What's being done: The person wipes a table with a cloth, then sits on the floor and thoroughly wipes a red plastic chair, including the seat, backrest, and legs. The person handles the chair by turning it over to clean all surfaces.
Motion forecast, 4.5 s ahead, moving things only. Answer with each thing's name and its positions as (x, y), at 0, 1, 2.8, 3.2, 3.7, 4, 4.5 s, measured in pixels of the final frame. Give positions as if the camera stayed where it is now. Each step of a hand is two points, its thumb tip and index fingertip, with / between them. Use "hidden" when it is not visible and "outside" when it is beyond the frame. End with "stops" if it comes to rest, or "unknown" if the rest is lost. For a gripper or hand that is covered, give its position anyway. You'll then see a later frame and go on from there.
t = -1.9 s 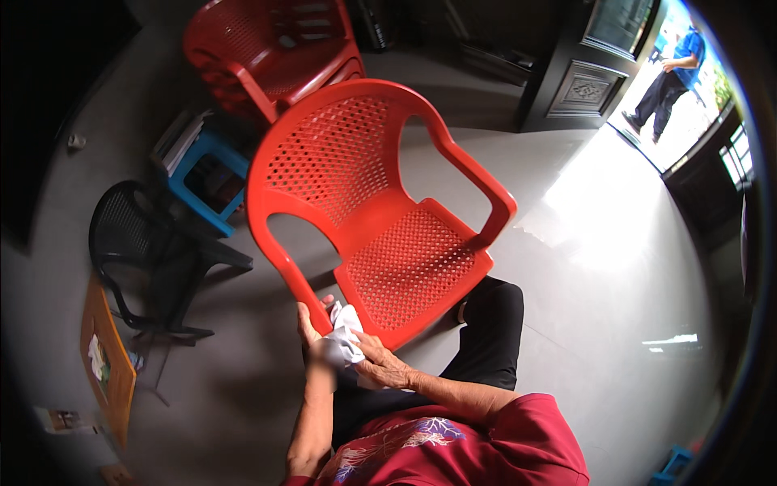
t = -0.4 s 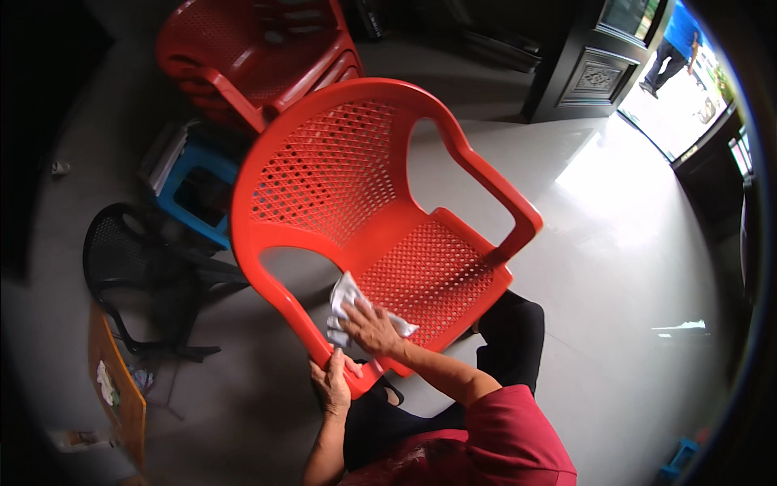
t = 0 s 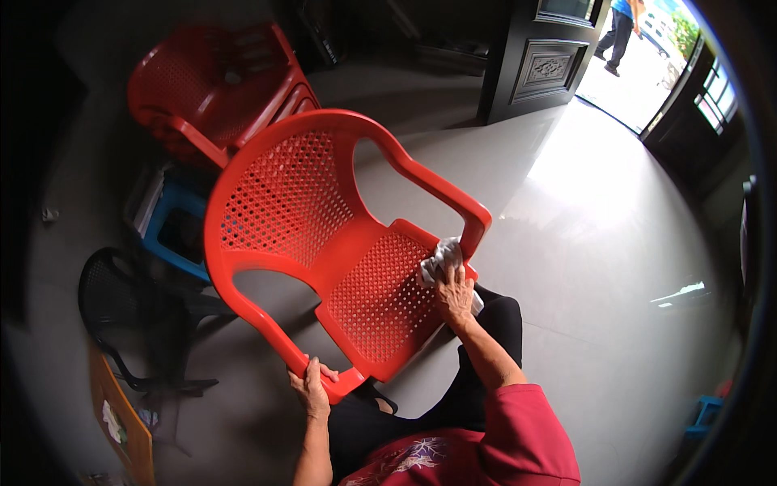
red plastic armchair: (346, 255) (347, 249) (366, 245) (344, 286) (343, 304) (340, 293) (328, 297)
white cloth: (444, 261) (447, 188) (477, 256) (415, 346) (403, 372) (421, 343) (380, 254)
left hand: (314, 360)/(307, 353) (310, 358)/(304, 355) (218, 331)/(265, 290) (268, 399)/(273, 367) (265, 408)/(303, 379) (258, 404)/(295, 377) (269, 412)/(306, 405)
right hand: (438, 290)/(438, 271) (434, 192)/(441, 191) (458, 267)/(472, 251) (410, 355)/(420, 342) (401, 390)/(392, 368) (428, 354)/(424, 350) (383, 276)/(383, 252)

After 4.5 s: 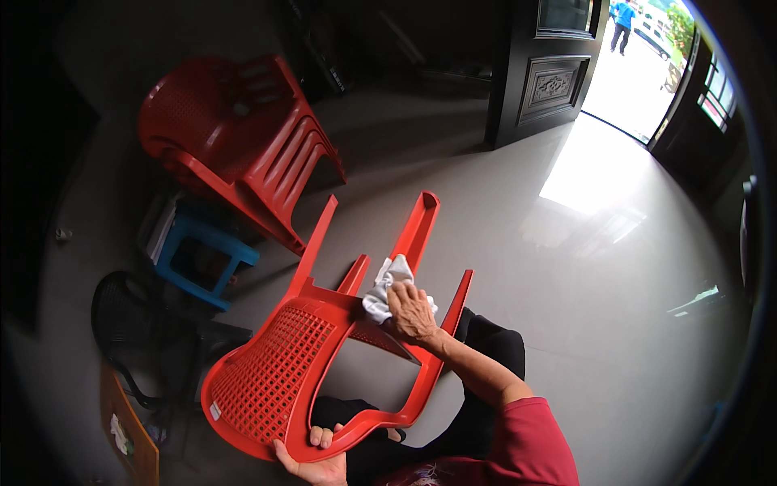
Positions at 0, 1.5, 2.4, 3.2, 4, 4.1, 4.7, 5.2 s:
red plastic armchair: (334, 334) (357, 338) (317, 360) (300, 362) (319, 351) (312, 353) (323, 365) (320, 361)
white cloth: (388, 289) (478, 262) (355, 289) (317, 270) (315, 409) (338, 362) (446, 297) (320, 415)
left hand: (273, 440)/(309, 435) (304, 440)/(328, 443) (333, 445)/(348, 445) (349, 451)/(359, 447) (309, 468)/(325, 423) (330, 459)/(333, 424) (307, 440)/(324, 418) (288, 446)/(312, 412)
right hand: (391, 311)/(391, 287) (462, 273)/(465, 266) (367, 298)/(359, 277) (312, 281)/(315, 281) (334, 445)/(303, 436) (342, 391)/(322, 374) (407, 313)/(405, 309) (333, 441)/(315, 420)

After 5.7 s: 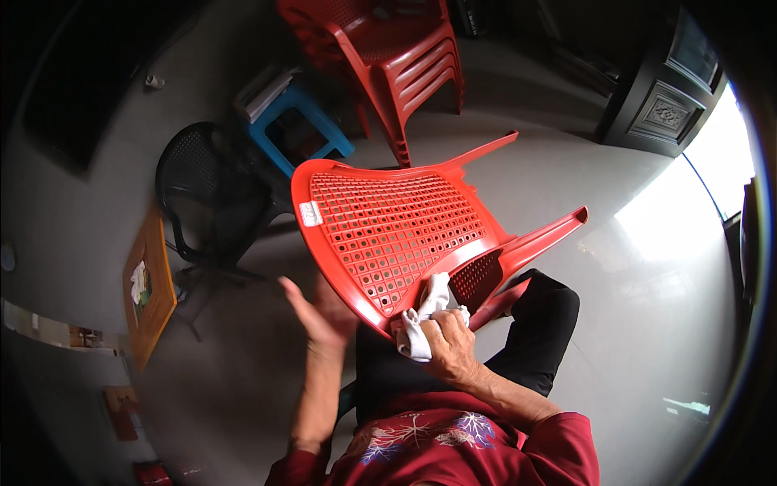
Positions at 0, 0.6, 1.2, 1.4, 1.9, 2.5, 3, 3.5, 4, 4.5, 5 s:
red plastic armchair: (419, 231) (434, 228) (447, 214) (442, 212) (462, 241) (478, 237) (497, 200) (511, 208) (518, 229) (523, 210) (527, 210)
white cloth: (425, 316) (448, 320) (459, 312) (456, 319) (512, 178) (402, 280) (485, 235) (448, 197) (464, 311) (573, 224) (612, 176)
left hand: (279, 281)/(340, 250) (309, 196)/(329, 185) (336, 214)/(343, 183) (353, 236)/(355, 198) (382, 290)/(374, 246) (350, 295)/(377, 267) (407, 286)/(388, 252) (425, 292)/(401, 256) (438, 280)/(437, 274) (442, 264)/(437, 278) (442, 272)/(443, 270)
right hand: (428, 339)/(420, 322) (442, 347)/(440, 335) (451, 333)/(452, 324) (450, 337)/(451, 327) (502, 184)/(506, 183) (389, 307)/(391, 271) (413, 230)/(420, 215) (441, 215)/(449, 212) (448, 323)/(447, 300) (534, 204)/(545, 198) (600, 158)/(608, 151)

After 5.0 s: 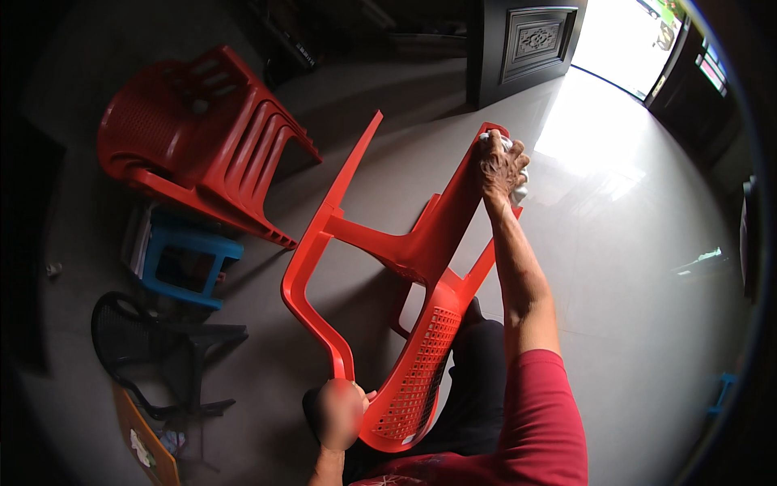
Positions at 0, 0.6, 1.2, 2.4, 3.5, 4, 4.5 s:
red plastic armchair: (419, 267) (391, 277) (407, 282) (405, 289) (416, 271) (411, 266) (412, 262)
white cloth: (510, 160) (445, 269) (383, 232) (378, 376) (354, 229) (450, 140) (393, 209)
left hand: (355, 384)/(356, 379) (364, 387)/(357, 403) (380, 388)/(376, 398) (360, 384)/(372, 385) (376, 365)/(382, 373) (385, 384)/(398, 384) (393, 379)/(404, 379)
right hand: (487, 148)/(493, 133) (410, 283)/(403, 267) (346, 219)/(346, 210) (380, 403)/(382, 383) (356, 237)/(359, 215) (459, 135)/(468, 132) (400, 214)/(403, 218)

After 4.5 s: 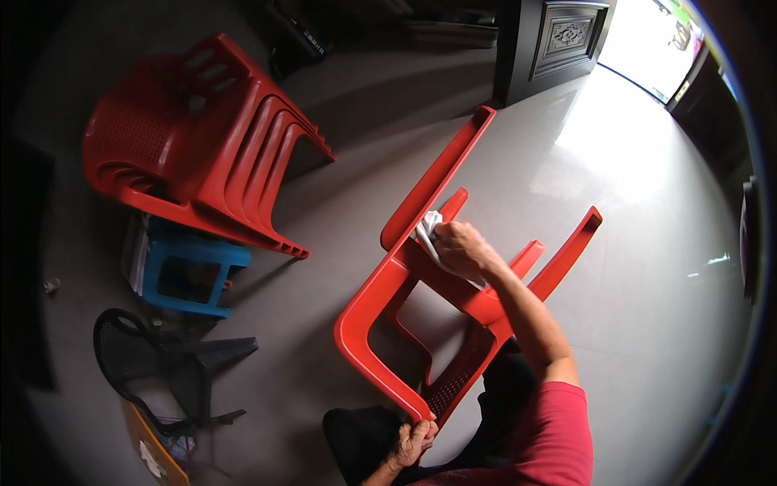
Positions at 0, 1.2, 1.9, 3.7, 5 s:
red plastic armchair: (449, 292) (462, 303) (459, 300) (529, 306) (647, 352)
white cloth: (431, 233) (388, 294) (581, 225) (679, 221) (698, 383)
left hand: (425, 420)/(434, 417) (431, 415)/(444, 411) (406, 410)/(424, 407) (413, 398)/(413, 383) (599, 425)/(607, 417)
right hand: (440, 240)/(442, 243) (345, 333)/(337, 325) (578, 240)/(591, 226) (666, 268)/(661, 229) (667, 387)/(693, 374)

